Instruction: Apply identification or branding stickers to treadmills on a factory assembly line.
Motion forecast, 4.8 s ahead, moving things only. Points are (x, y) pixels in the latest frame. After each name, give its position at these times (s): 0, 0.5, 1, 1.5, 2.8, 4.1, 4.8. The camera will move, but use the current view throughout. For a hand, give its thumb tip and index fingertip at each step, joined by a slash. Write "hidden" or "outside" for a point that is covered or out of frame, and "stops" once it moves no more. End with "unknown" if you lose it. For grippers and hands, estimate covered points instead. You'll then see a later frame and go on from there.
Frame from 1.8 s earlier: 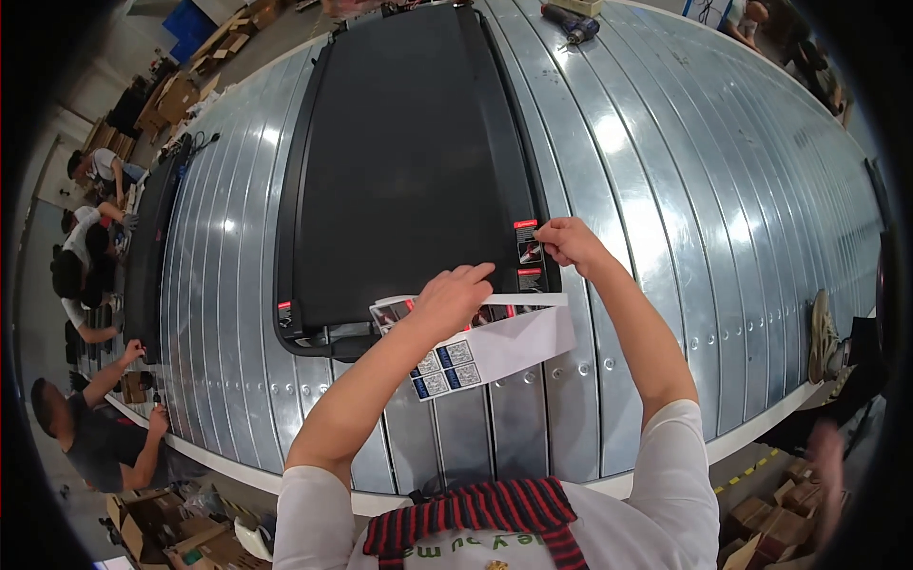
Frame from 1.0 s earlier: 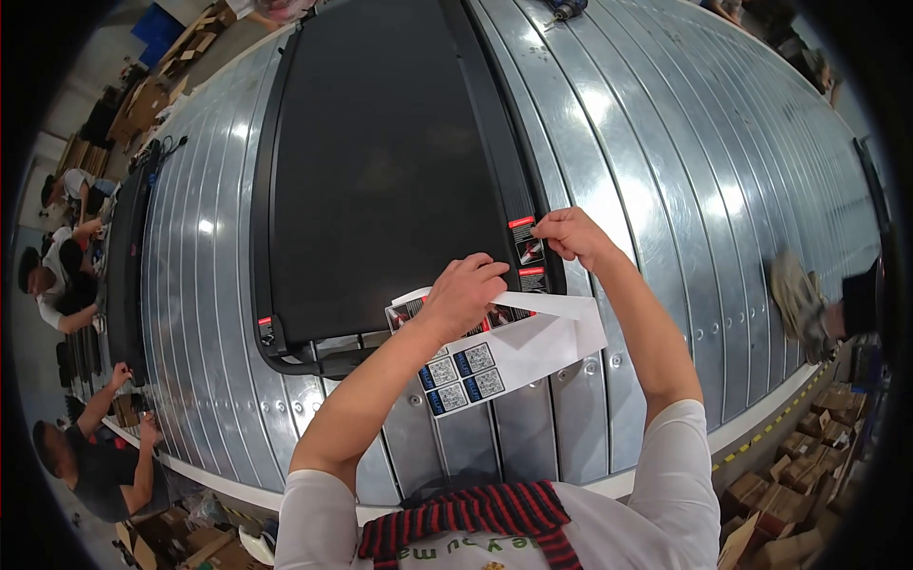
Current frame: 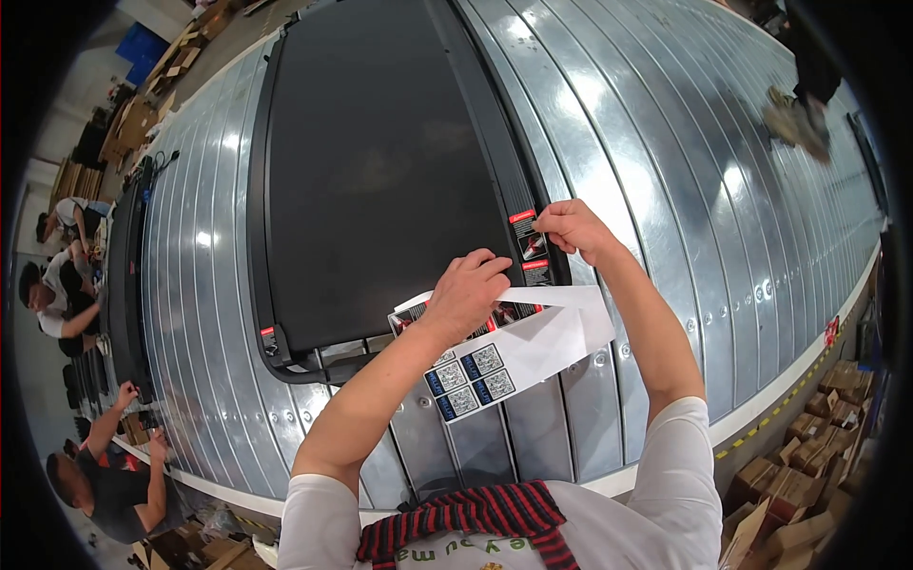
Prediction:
white sticker backing sheet: (502, 342) (501, 343) (500, 342) (499, 341) (498, 340) (378, 492) (335, 527)
left hand: (493, 299)/(500, 289) (495, 298)/(499, 289) (494, 298)/(499, 290) (497, 291)/(501, 288) (499, 292)/(505, 286) (343, 501)/(344, 491) (304, 531)/(303, 522)
right hand: (537, 225)/(543, 231) (536, 225)/(544, 231) (538, 224)/(544, 231) (538, 224)/(544, 230) (528, 243)/(564, 198) (495, 338)/(506, 319) (371, 474)/(362, 466)

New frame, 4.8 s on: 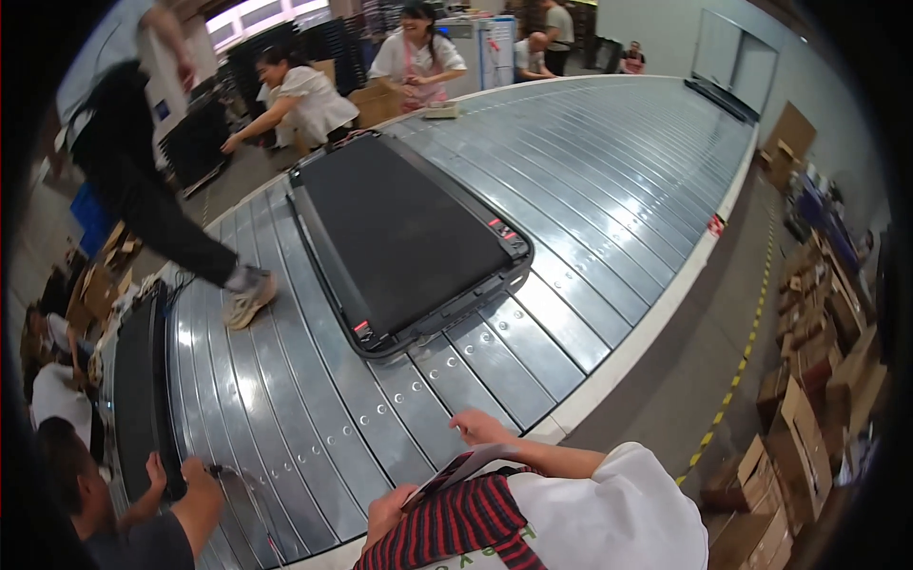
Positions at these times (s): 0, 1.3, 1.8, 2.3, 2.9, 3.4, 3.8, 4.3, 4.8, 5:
white sticker backing sheet: (456, 470) (444, 491) (451, 481) (420, 454) (316, 447) (277, 444) (278, 443) (248, 465) (254, 469) (244, 445)
blue and white QR code sticker: hidden hidden hidden hidden (362, 462) (333, 455) (323, 449) (315, 444) (305, 439) (302, 437)
left hand: (424, 501)/(420, 491) (413, 519)/(412, 505) (413, 512)/(411, 496) (376, 496)/(379, 483) (306, 466)/(313, 455) (265, 460)/(268, 437) (281, 471)/(285, 450) (267, 490)/(268, 465) (274, 502)/(278, 480) (259, 477)/(265, 462)
right hand: (464, 431)/(454, 422) (455, 467)/(457, 443) (661, 311)/(666, 301) (473, 387)/(475, 391) (350, 430)/(344, 416) (322, 422)/(313, 402) (316, 434)/(315, 416) (292, 482)/(287, 468) (303, 472)/(302, 470) (304, 441)/(305, 441)

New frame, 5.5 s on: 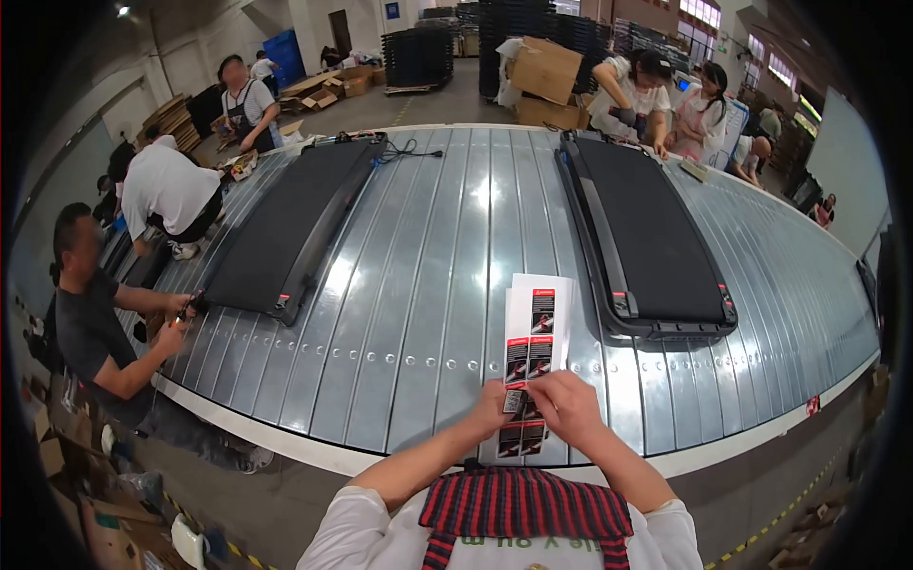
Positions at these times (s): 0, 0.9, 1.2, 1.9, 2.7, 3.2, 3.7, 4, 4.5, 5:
white sticker backing sheet: (534, 363) (635, 374) (603, 376) (633, 417) (615, 338) (608, 341) (608, 335) stops
blue and white QR code sticker: (514, 399) (628, 399) (657, 397) (680, 314) (608, 283) stops
left hand: (529, 407)/(534, 396) (617, 407)/(610, 406) (589, 399)/(585, 394) (598, 388)/(605, 386) (592, 321)/(595, 321) (591, 323)/(592, 323) (590, 314)/(593, 315) (592, 311)/(594, 312) (591, 307)/(595, 307) (596, 303)/(600, 305)
right hand: (532, 398)/(533, 390) (638, 424)/(640, 424) (664, 406)/(664, 405) (687, 318)/(687, 323) (616, 284)/(618, 287) stops

